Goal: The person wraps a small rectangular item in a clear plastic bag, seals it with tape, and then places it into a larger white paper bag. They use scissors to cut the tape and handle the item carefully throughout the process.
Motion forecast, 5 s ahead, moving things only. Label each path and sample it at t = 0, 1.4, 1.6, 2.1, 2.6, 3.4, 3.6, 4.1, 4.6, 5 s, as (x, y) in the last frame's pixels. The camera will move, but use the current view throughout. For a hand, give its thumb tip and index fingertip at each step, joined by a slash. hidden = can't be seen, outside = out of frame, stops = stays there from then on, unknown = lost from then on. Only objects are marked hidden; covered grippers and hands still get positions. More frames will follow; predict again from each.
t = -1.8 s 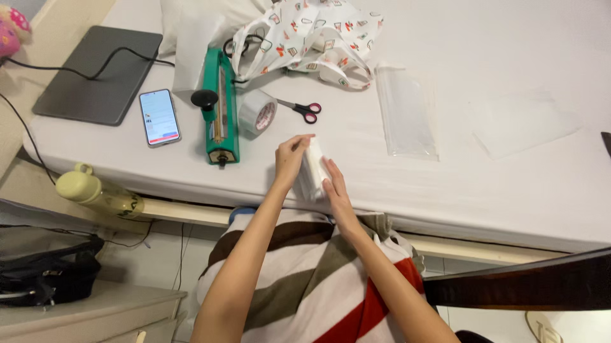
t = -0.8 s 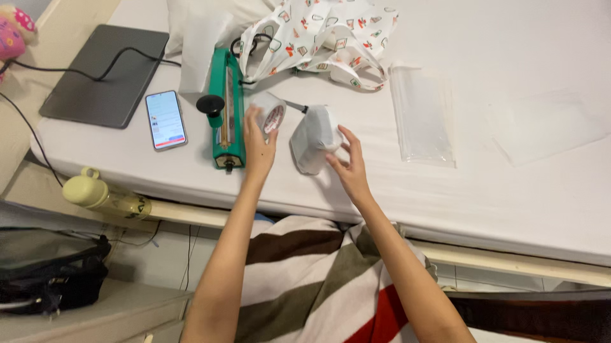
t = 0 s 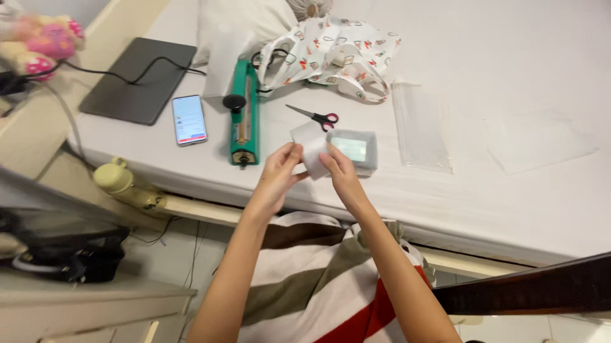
roll of clear tape: (311, 149) (308, 218) (305, 216) (307, 208) (298, 220) (304, 214) (302, 208) (305, 205) (302, 204) (296, 171)
left hand: (298, 146)/(308, 150) (285, 195)/(285, 192) (285, 193)/(287, 193) (306, 209)/(308, 213) (283, 198)/(287, 198) (295, 204)/(304, 215) (296, 203)/(305, 211) (307, 202)/(308, 195) (293, 184)/(294, 181) (285, 162)/(280, 142)
right hand: (325, 155)/(319, 144) (336, 203)/(310, 210) (334, 207)/(309, 195) (331, 211)/(309, 190) (323, 219)/(298, 203) (330, 208)/(302, 198) (326, 207)/(304, 189) (308, 212)/(307, 181) (295, 191)/(297, 189) (290, 177)/(297, 172)

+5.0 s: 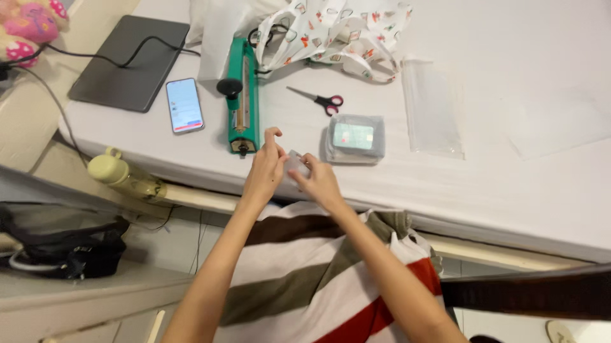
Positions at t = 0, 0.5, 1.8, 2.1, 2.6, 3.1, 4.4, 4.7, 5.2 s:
white wrapped rectangular package: (355, 139) (355, 139) (355, 139) (355, 139) (355, 139) (357, 140) (336, 176) (337, 174) (337, 180)
roll of clear tape: (297, 169) (288, 145) (285, 122) stops
black and pink scissors: (321, 100) (321, 100) (333, 102) (311, 105) (322, 108) stops
cut strip of clear tape: hidden hidden hidden hidden hidden (350, 132) (365, 151) (364, 150) (368, 158)
left hand: (286, 156)/(280, 135) (275, 134)/(286, 96) (276, 96)/(302, 79) (286, 93)/(305, 77) (301, 94)/(297, 40) (358, 155)/(345, 100) (338, 190)/(332, 149) (339, 181)/(341, 161) (340, 197)/(336, 178)
right hand: (291, 172)/(299, 165) (284, 149)/(297, 148) (353, 119)/(352, 93) (331, 124)/(333, 100) (351, 97)/(352, 92) (360, 145)/(361, 147) (367, 152)/(370, 154) (368, 152)/(370, 153) (370, 161)/(374, 162)

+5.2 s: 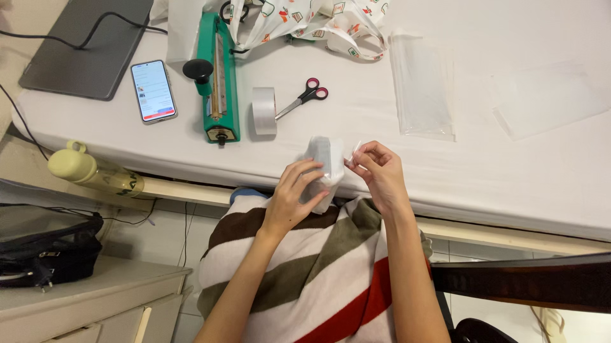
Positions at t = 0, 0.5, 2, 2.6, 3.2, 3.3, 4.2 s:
cut strip of clear tape: (355, 150) (355, 161) (331, 156) (329, 155) (329, 156) (329, 157) hidden
left hand: (327, 193)/(322, 173) (326, 206)/(324, 188) (327, 172)/(320, 144) (325, 165)/(311, 146) (321, 165)/(311, 159) (320, 162)/(311, 159) (313, 157)/(303, 148)
right hand: (357, 153)/(361, 154) (358, 161)/(363, 163) (321, 157)/(340, 149) (324, 168)/(334, 139) (327, 165)/(333, 155) (326, 164)/(332, 155) (319, 168)/(334, 152)

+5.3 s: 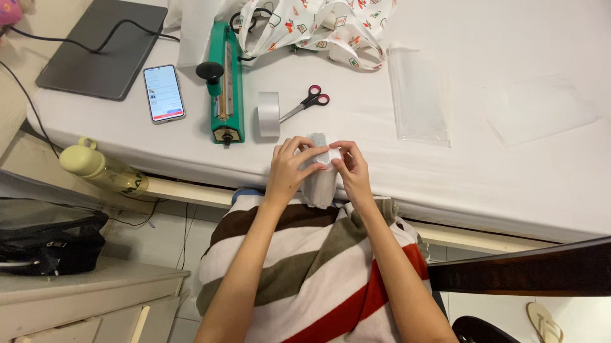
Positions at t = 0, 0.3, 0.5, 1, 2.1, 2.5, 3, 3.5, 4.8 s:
white wrapped rectangular package: (321, 171) (322, 172) (322, 172) (324, 164) (323, 160) (321, 159) (312, 167) (299, 164) (304, 180)
left hand: (326, 168)/(326, 148) (323, 176)/(327, 145) (325, 174)/(324, 141) (327, 150)/(320, 128) (320, 196)/(312, 122) (317, 134)/(312, 125) (311, 152)/(311, 134) (275, 147)/(273, 148) (251, 179)/(256, 151)
right hand: (332, 157)/(333, 148) (322, 173)/(331, 145) (321, 181)/(334, 139) (329, 145)/(338, 141) (320, 190)/(336, 131) (317, 194)/(328, 138) (327, 181)/(324, 153) (322, 175)/(325, 154) (349, 187)/(350, 141)

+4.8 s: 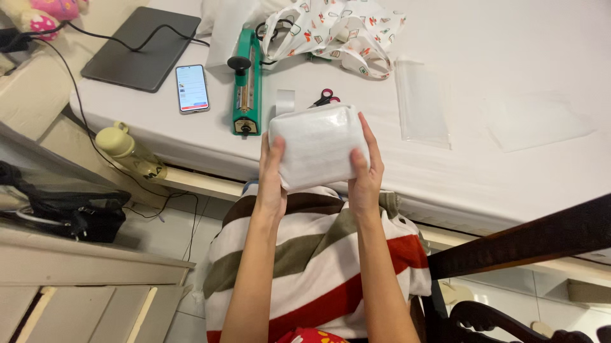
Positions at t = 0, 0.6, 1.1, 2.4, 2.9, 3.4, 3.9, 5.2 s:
white wrapped rectangular package: (318, 148) (320, 154) (349, 154) (317, 175) (308, 170) (319, 173) stops
left hand: (274, 141)/(277, 127) (260, 177)/(283, 150) (309, 172)/(300, 144) (290, 166)/(285, 153) (266, 156)/(277, 152) (296, 164)/(283, 148) (291, 159)/(284, 147) (307, 167)/(287, 134)
right hand: (356, 149)/(358, 118) (307, 195)/(381, 141) (363, 194)/(355, 149) (358, 156)/(348, 131) (349, 171)/(349, 118) (344, 163)/(351, 132) (338, 158)/(347, 128) (349, 162)/(354, 120)

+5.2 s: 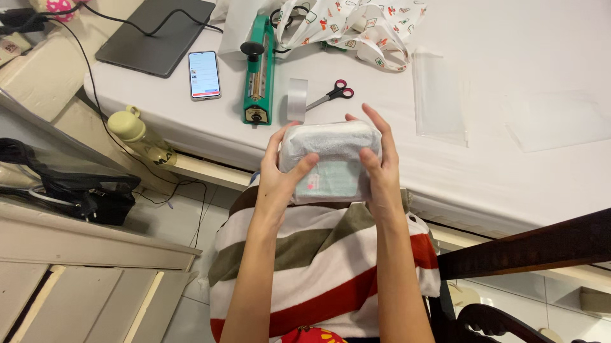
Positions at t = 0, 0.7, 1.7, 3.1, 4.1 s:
white wrapped rectangular package: (330, 162) (337, 164) (342, 165) (328, 150) (334, 150)
left hand: (318, 156)/(297, 123) (324, 179)/(304, 126) (302, 218)/(284, 113) (300, 162)/(286, 130) (318, 192)/(269, 108)
right hand: (362, 151)/(367, 109) (360, 165)/(371, 135) (390, 167)/(373, 129) (361, 153)/(371, 104) (387, 165)/(370, 117)

